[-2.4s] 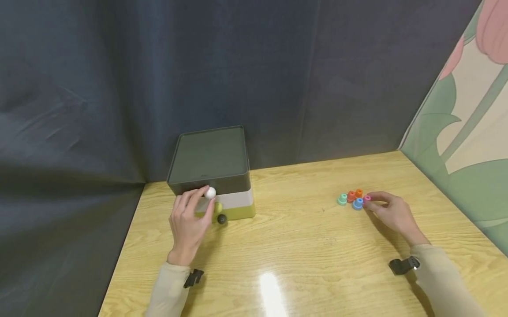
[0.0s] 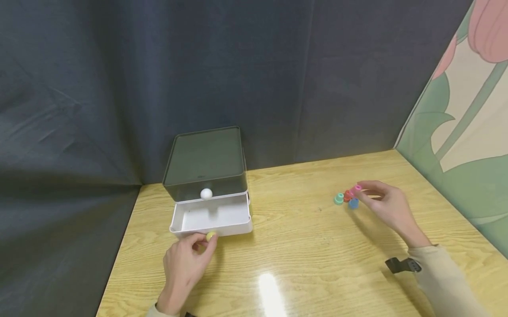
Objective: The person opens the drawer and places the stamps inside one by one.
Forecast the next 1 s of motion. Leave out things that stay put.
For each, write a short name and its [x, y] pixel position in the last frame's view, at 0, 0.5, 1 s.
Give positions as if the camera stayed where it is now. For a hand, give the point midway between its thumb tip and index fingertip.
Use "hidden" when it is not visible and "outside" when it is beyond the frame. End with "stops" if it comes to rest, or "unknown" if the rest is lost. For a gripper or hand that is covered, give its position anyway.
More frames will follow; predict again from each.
pink stamp: [355, 191] [325, 188] [297, 189]
left hand: [219, 239] [216, 240] [179, 222]
right hand: [361, 188] [331, 186] [303, 188]

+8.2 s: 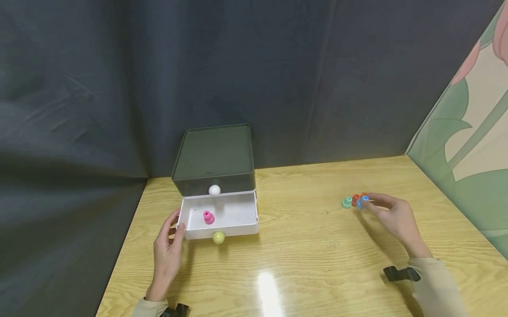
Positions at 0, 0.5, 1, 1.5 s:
blue stamp: [363, 202] [346, 199] [323, 198] [304, 201]
right hand: [369, 199] [352, 196] [329, 196] [311, 200]

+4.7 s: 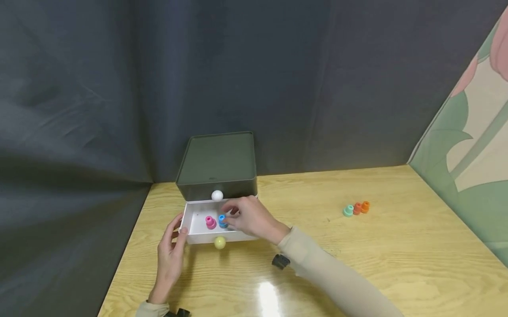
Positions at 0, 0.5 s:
right hand: [227, 218] [243, 210]

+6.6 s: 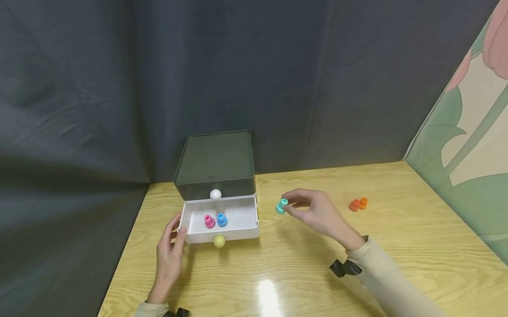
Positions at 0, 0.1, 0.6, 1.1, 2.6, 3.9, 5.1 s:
mint green stamp: [282, 206] [279, 205] [260, 207] [248, 209] [236, 219] stops
left hand: [188, 221] [188, 221] [188, 221] [188, 221] [188, 221] [189, 226] [226, 246]
right hand: [289, 204] [285, 204] [266, 205] [253, 207] [239, 218] [263, 207] [332, 202]

